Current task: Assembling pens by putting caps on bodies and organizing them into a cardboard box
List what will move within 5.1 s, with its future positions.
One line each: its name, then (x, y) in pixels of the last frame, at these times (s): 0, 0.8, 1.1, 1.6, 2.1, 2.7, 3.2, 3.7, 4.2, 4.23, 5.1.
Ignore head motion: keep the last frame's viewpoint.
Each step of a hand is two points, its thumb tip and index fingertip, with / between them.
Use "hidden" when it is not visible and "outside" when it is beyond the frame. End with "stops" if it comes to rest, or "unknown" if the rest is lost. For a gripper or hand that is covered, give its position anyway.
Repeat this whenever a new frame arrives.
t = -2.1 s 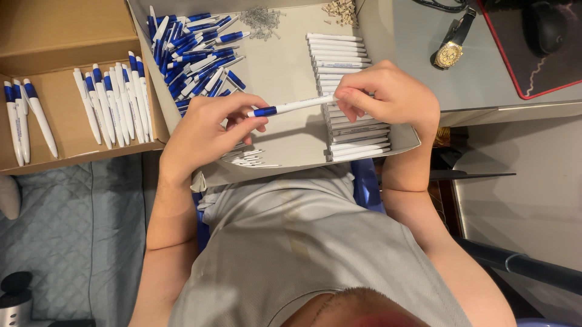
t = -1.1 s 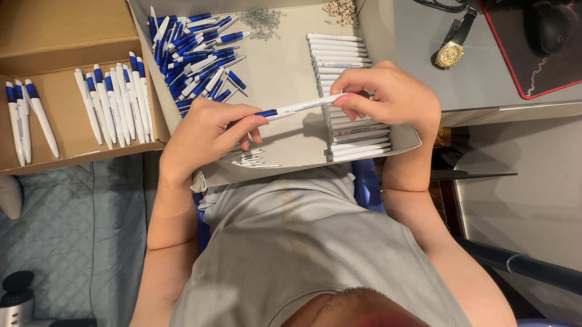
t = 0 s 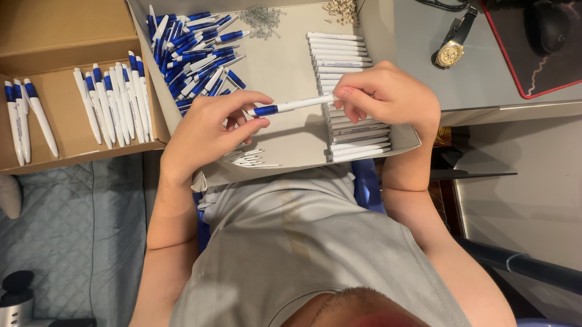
left hand: (265, 123)/(271, 107) (266, 123)/(270, 126) (263, 119)/(262, 136) (264, 120)/(275, 103) (261, 125)/(265, 107) (264, 123)/(267, 118) (262, 119)/(266, 123) (265, 121)/(273, 106) (262, 125)/(269, 107) (260, 125)/(268, 107) (262, 121)/(268, 118)
right hand: (342, 90)/(351, 110) (338, 98)/(340, 106) (335, 104)/(338, 100) (338, 100)/(333, 101) (341, 90)/(346, 115) (341, 94)/(339, 109) (339, 104)/(331, 98) (339, 101)/(332, 98) (342, 93)/(344, 113) (341, 93)/(345, 114) (339, 101)/(335, 106)

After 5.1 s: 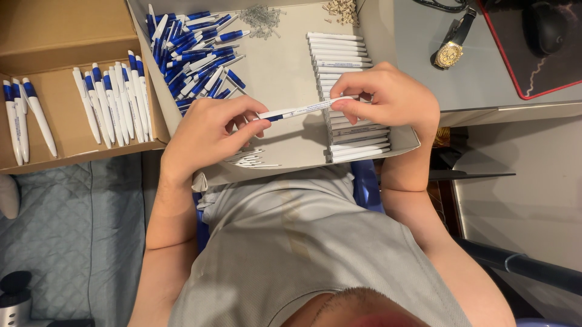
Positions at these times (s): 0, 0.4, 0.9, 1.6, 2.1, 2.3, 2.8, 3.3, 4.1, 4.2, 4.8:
left hand: (262, 121)/(267, 118) (262, 116)/(267, 126) (260, 112)/(266, 131) (262, 123)/(267, 107) (264, 119)/(271, 114) (263, 117)/(271, 119) (263, 114)/(271, 122) (262, 116)/(274, 116) (262, 129)/(272, 121) (263, 129)/(273, 122) (265, 119)/(274, 130)
right hand: (338, 101)/(335, 107) (339, 107)/(333, 100) (339, 105)/(333, 99) (340, 90)/(338, 110) (338, 97)/(334, 107) (339, 100)/(333, 105) (337, 105)/(331, 100) (337, 106)/(331, 98) (337, 111)/(336, 102) (338, 110)/(335, 101) (341, 96)/(340, 89)

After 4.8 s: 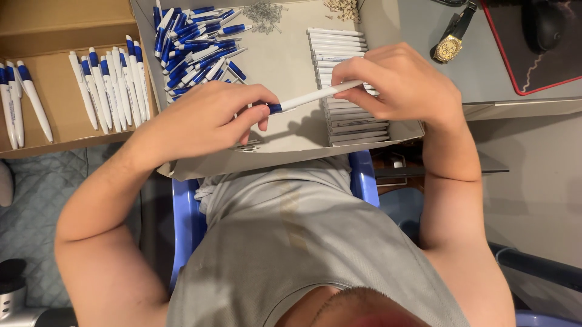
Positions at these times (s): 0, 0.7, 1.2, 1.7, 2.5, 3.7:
white pen with blue cap: (306, 98) (304, 104) (291, 107) (285, 103) (266, 93) (260, 97)
left hand: (265, 108)/(273, 119) (285, 112)/(278, 106) (275, 112)/(265, 112) (265, 103)/(259, 112) (262, 101)/(266, 87) (248, 95)/(277, 94)
right hand: (341, 87)/(340, 80) (313, 108)/(302, 89) (294, 110)/(278, 95) (306, 96)/(284, 94) (296, 104)/(296, 106) (289, 109)/(279, 125)

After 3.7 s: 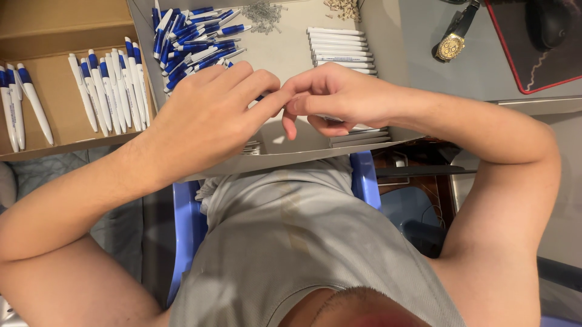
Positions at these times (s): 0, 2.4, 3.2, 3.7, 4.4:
left hand: (248, 95)/(277, 94) (171, 73)/(186, 74) (165, 60)/(176, 64) (252, 110)/(237, 102) (270, 126)/(244, 132)

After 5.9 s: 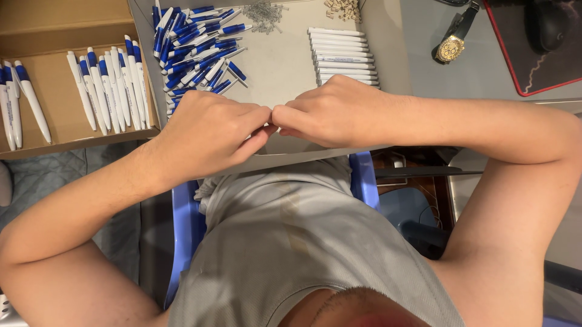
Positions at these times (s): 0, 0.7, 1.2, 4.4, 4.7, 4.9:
left hand: (261, 124)/(250, 131) (245, 125)/(233, 134) (215, 125)/(208, 137) (190, 137)/(188, 127) (143, 83)/(141, 78) (104, 78)/(101, 67)
right hand: (286, 130)/(297, 120) (291, 119)/(294, 114) (303, 111)/(308, 109) unknown

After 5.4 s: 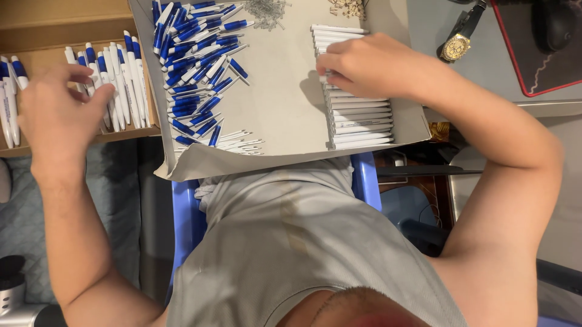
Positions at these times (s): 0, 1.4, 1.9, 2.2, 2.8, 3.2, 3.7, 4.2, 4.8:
white pen with blue cap: (74, 64) (67, 87) (69, 89) (71, 89) (72, 85) (65, 77) (55, 53) (54, 45) (75, 47)
left hand: (107, 88)/(91, 78) (82, 92)/(59, 83) (78, 96)/(63, 85) (77, 95)/(64, 85) (64, 95)/(58, 80) (60, 90)/(49, 74) (55, 74)/(47, 52) (61, 67)/(54, 44) (86, 57)/(57, 37)
right hand: (331, 75)/(329, 74) (345, 118)/(343, 111) (346, 131)/(344, 125) (349, 137)/(349, 131) (353, 145)/(360, 140) (352, 145)/(356, 139) (343, 63)/(343, 62) (340, 73)/(340, 73) (342, 91)/(339, 84)

